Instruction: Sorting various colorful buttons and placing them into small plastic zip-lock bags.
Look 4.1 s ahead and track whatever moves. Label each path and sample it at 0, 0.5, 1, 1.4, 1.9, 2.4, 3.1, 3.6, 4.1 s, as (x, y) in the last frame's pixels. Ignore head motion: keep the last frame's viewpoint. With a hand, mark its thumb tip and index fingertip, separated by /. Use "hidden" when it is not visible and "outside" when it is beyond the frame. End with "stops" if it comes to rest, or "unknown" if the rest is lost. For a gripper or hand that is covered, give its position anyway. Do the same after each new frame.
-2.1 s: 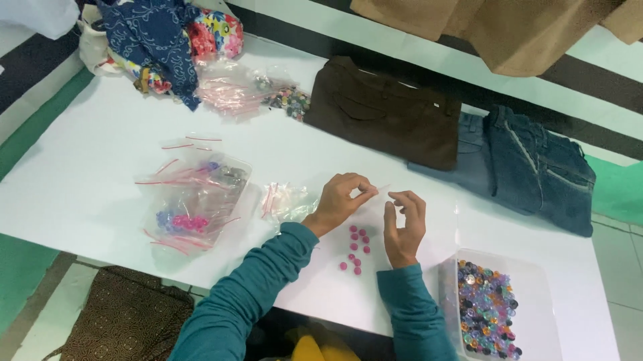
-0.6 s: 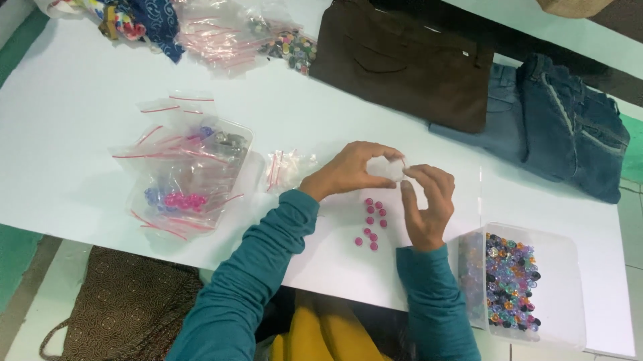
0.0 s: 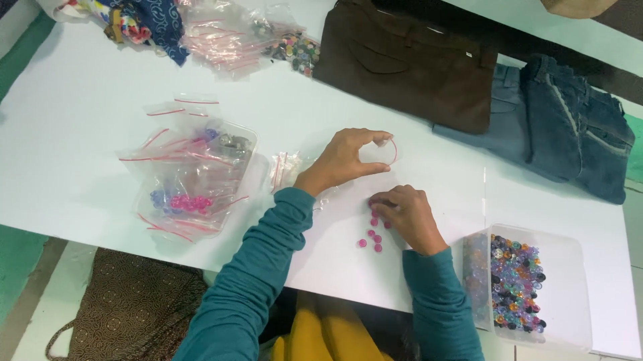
small clear zip-lock bag: (378, 153) (388, 173) (383, 165) (379, 162) (388, 177) (389, 182) (374, 159) (386, 179) (385, 173)
pink button: (373, 205) (400, 180) hidden hidden hidden hidden hidden hidden hidden
left hand: (389, 169)/(391, 137) (396, 192)/(402, 158) (391, 182)/(394, 150) (388, 177)/(390, 145) (392, 194)/(400, 162) (393, 201)/(404, 168) (382, 178)/(386, 143) (391, 198)/(402, 165) (390, 193)/(398, 160)
right hand: (374, 205)/(372, 198) (407, 181)/(409, 171) (409, 183)/(409, 176) (388, 226)/(385, 211) (409, 195)/(408, 185) (409, 187)/(409, 176) (376, 222)/(370, 212) (404, 189)/(406, 176) (405, 193)/(405, 187)

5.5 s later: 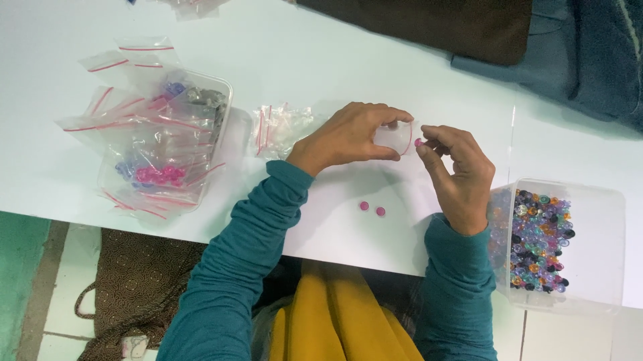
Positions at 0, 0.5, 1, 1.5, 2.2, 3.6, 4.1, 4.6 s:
small clear zip-lock bag: (394, 137) (378, 105) (386, 122) (395, 138) (399, 124) (406, 145) (319, 144) (165, 121)
pink button: (364, 206) (364, 206) (396, 169) hidden hidden hidden hidden hidden
left hand: (398, 159)/(411, 118) (389, 132)/(392, 84) (395, 147)/(403, 102) (398, 164)/(412, 121) (420, 143)/(408, 101) (412, 139)/(413, 132) (270, 134)/(254, 84) (126, 153)/(85, 106)
right hand: (422, 145)/(426, 129) (380, 213)/(372, 187) (392, 177)/(391, 162) (417, 155)/(420, 137) (423, 145)/(439, 120) (417, 142)/(420, 133) (319, 153)/(321, 149) (171, 124)/(154, 104)

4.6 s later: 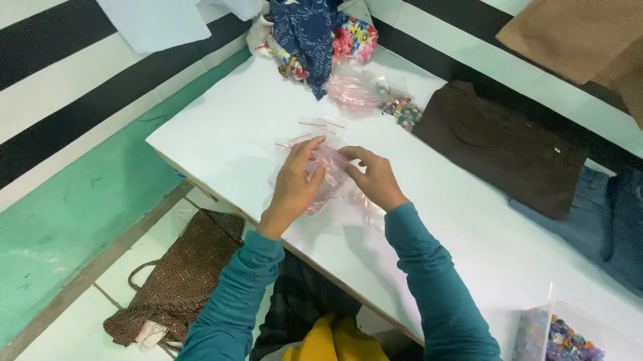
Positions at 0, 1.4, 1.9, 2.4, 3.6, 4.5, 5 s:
left hand: (322, 167)/(323, 138) (567, 342)/(577, 345) (553, 341)/(560, 341) (567, 348)/(576, 350) (578, 360)/(581, 357) (471, 275)/(474, 270) (542, 344)/(546, 348)
right hand: (343, 164)/(339, 151) outside outside outside outside (482, 296)/(485, 286) outside

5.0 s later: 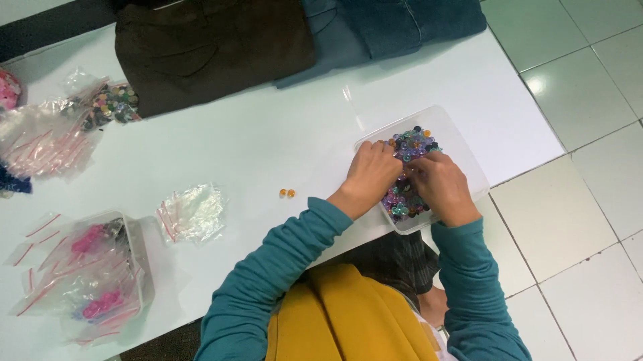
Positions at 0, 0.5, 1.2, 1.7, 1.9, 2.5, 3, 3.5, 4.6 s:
orange button: hidden hidden (306, 198) (291, 187) stops
orange button: hidden hidden hidden hidden hidden hidden (333, 159) (278, 213) (277, 219)
orange button: hidden hidden hidden hidden hidden hidden (376, 157) (297, 209) (292, 209)
left hand: (382, 167)/(385, 168) (381, 164)/(385, 164) (277, 202)/(277, 196) (280, 188)/(280, 182) (321, 167)/(322, 162) (381, 148)/(377, 156) (328, 164)/(328, 156) (276, 218)/(273, 212) (374, 163)/(376, 164)
right hand: (413, 173)/(411, 168) (411, 176)/(406, 172) (310, 198)/(306, 194) (301, 189)/(297, 183) (332, 190)/(327, 184) (406, 153)/(398, 143) (380, 162)/(373, 152) (300, 211)/(293, 205) (426, 171)/(423, 167)

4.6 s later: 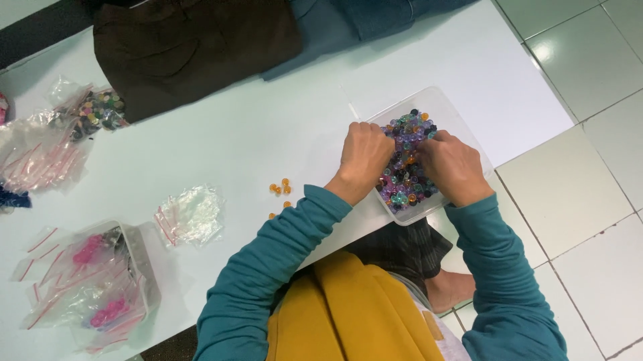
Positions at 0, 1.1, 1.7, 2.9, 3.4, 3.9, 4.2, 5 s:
left hand: (370, 151)/(371, 152) (371, 151)/(373, 151) (351, 176)/(347, 169) (338, 189)/(341, 182) (372, 158)/(375, 163) (368, 159)/(371, 159) (370, 156)/(372, 156) (282, 173)/(280, 171)
right hand: (424, 155)/(421, 151) (413, 146)/(412, 141) (395, 160)/(396, 150) (391, 181)/(384, 176) (415, 167)/(409, 162) (413, 168)/(409, 162) (412, 168)/(409, 162) (338, 188)/(332, 176)

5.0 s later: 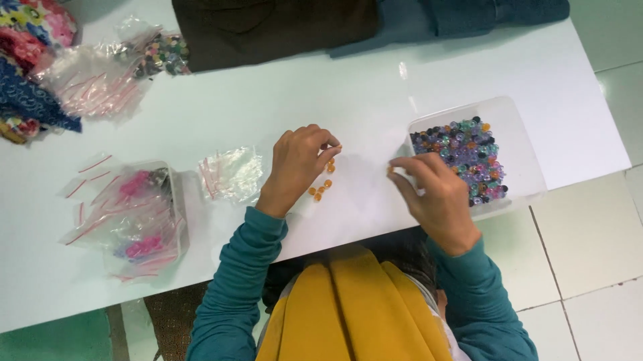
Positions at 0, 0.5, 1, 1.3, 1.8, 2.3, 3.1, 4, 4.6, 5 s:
small clear zip-lock bag: hidden hidden hidden (238, 172) (239, 182) (283, 133) (290, 144) (286, 149) stops
orange button: (391, 169) (321, 152) (321, 148) (321, 148) (321, 148) (321, 148) hidden hidden hidden hidden
left hand: (336, 149)/(334, 147) (309, 156)/(308, 150) (243, 209)/(242, 204) (242, 216)/(241, 210) (241, 205)/(232, 190) (280, 130)/(278, 128) (285, 140)/(282, 140) (296, 162)/(285, 133) stops
right hand: (392, 175)/(391, 161) (326, 158)/(324, 148) (250, 178)/(246, 166) (244, 185)/(245, 180) (261, 182)/(260, 185) (312, 125)/(311, 107) (287, 157)/(297, 141) (314, 140)/(306, 134) (315, 157)/(312, 148) (314, 158)/(311, 150)

